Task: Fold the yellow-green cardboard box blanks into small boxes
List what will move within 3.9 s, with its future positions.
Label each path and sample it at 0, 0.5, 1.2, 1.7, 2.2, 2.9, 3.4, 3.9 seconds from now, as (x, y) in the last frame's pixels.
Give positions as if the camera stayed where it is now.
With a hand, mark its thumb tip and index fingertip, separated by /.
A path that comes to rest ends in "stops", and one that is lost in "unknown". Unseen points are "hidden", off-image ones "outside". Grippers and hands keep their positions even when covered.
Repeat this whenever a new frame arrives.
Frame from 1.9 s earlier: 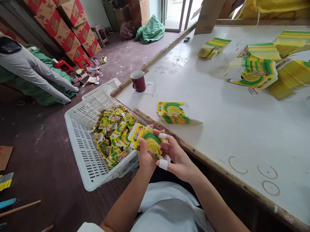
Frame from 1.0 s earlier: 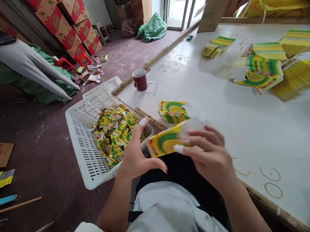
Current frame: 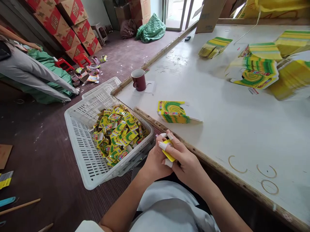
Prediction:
yellow-green cardboard box blank: (168, 151) (166, 144) (170, 146) (172, 142) hidden hidden hidden hidden
yellow-green cardboard box blank: hidden hidden (172, 108) (172, 108) (172, 108) (163, 122) (157, 140) (165, 147)
left hand: (176, 160)/(174, 139) (172, 152)/(164, 135) (176, 156)/(171, 141) (174, 152)/(169, 134) (119, 126)/(136, 125) (153, 135)/(156, 128) (155, 143)/(156, 134) (170, 168)/(161, 128)
right hand: (168, 156)/(159, 144) (170, 146)/(159, 140) (177, 149)/(171, 146) (171, 147)/(173, 132) (189, 120)/(189, 114) (171, 132)/(176, 121) (159, 153)/(162, 139) (176, 149)/(164, 152)

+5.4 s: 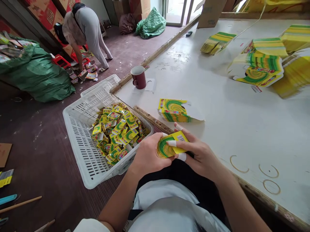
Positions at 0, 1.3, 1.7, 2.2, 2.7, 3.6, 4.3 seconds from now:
yellow-green cardboard box blank: (173, 106) (173, 106) (173, 107) (155, 134) (153, 142) (162, 139) (177, 148)
left hand: (172, 156)/(170, 141) (146, 142)/(135, 127) (159, 148)/(155, 136) (152, 137)/(159, 122) (137, 135)/(154, 132) (155, 134)/(158, 139) (181, 160)/(170, 140)
right hand: (177, 151)/(167, 144) (183, 113)/(179, 105) (183, 114)/(182, 107) (168, 139)/(171, 127) (156, 160)/(163, 141) (171, 145)/(170, 146) (179, 148)/(194, 123)

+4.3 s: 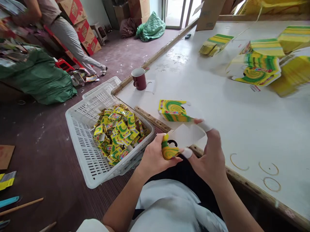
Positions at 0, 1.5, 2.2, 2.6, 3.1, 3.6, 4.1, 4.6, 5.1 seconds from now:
yellow-green cardboard box blank: (175, 143) (170, 143) (133, 132) hidden hidden hidden hidden hidden hidden
yellow-green cardboard box blank: hidden (172, 107) (172, 107) (172, 107) (172, 108) (171, 108) (169, 108) (180, 112) (190, 117)
small stack of yellow-green box blanks: (174, 111) (174, 111) (174, 111) (174, 111) (174, 111) (174, 111) (174, 111) (179, 114) (190, 120)
left hand: (181, 158)/(170, 139) (171, 153)/(168, 133) (147, 136)/(134, 124) (155, 141)/(148, 130) (163, 143)/(160, 134) (165, 144)/(163, 136) (165, 134)/(160, 126) (174, 104)/(171, 103) (182, 112)/(177, 108)
right hand: (178, 146)/(193, 121) (173, 150)/(165, 147) (178, 121)/(184, 106) (184, 116)/(177, 110) (189, 118)/(182, 109) (189, 117)/(182, 107) (182, 117)/(179, 107) (191, 113)/(189, 115) (205, 132)/(196, 125)

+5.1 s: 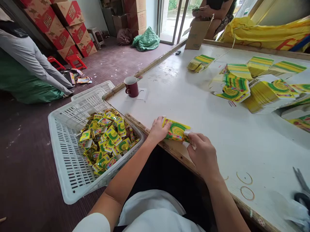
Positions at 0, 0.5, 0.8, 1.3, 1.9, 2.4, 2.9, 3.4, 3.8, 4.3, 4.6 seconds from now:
yellow-green cardboard box blank: (177, 129) (183, 124) (165, 144) (161, 149) (164, 145) (168, 163) (181, 162) (176, 156) (170, 159) (169, 154) (156, 147)
left hand: (171, 122)/(167, 118) (164, 144)/(155, 133) (161, 140)/(163, 134) (156, 146)/(169, 138) (172, 160)/(161, 140) (172, 192)/(163, 140) (176, 172)/(175, 151) (162, 162)/(164, 147) (165, 159)/(163, 147) (166, 162)/(162, 145) (153, 154)/(146, 138)
right hand: (191, 143)/(184, 135) (188, 141)/(192, 131) (176, 155)/(181, 147) (167, 157)/(175, 149) (166, 157)/(167, 151) (173, 167)/(163, 170) (177, 154)/(167, 142) (180, 158)/(181, 142) (174, 161)/(173, 145) (170, 164)/(168, 148) (168, 154)/(174, 136)

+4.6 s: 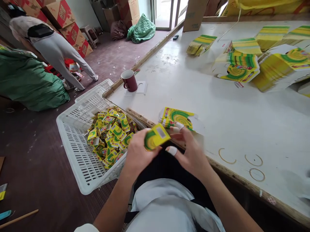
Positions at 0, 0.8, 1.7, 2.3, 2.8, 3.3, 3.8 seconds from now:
yellow-green cardboard box blank: (178, 117) (180, 117) (151, 137) (167, 149) (175, 145) (170, 149) (168, 145)
left hand: (156, 145)/(147, 130) (162, 143)/(159, 135) (145, 132)/(159, 134) (146, 160)/(150, 124) (174, 155)/(169, 133) (172, 153)/(169, 135) (166, 156)/(165, 138)
right hand: (171, 142)/(175, 124) (188, 127)/(190, 123) (162, 153)/(165, 146) (186, 146)/(177, 152) (181, 137)/(166, 130) (176, 150)/(167, 136) (180, 152)/(169, 148)

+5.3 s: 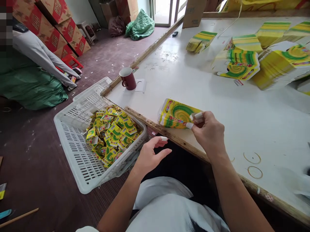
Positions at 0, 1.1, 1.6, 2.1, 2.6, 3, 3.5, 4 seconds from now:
yellow-green cardboard box blank: (181, 112) (149, 139) (159, 142) (173, 142) (177, 152) (169, 142) (168, 144) (123, 125)
left hand: (172, 150)/(168, 140) (143, 140)/(159, 137) (152, 135)/(153, 135) (173, 156)/(167, 137) (172, 160)/(172, 145) (165, 151)/(164, 135) (165, 154)/(162, 137) (133, 131)/(117, 121)
right hand: (185, 121)/(194, 121) (155, 161)/(161, 158) (174, 146)/(171, 150) (176, 145)/(188, 124) (173, 146)/(166, 130) (176, 144)/(169, 129) (174, 148)/(170, 146) (186, 120)/(188, 118)

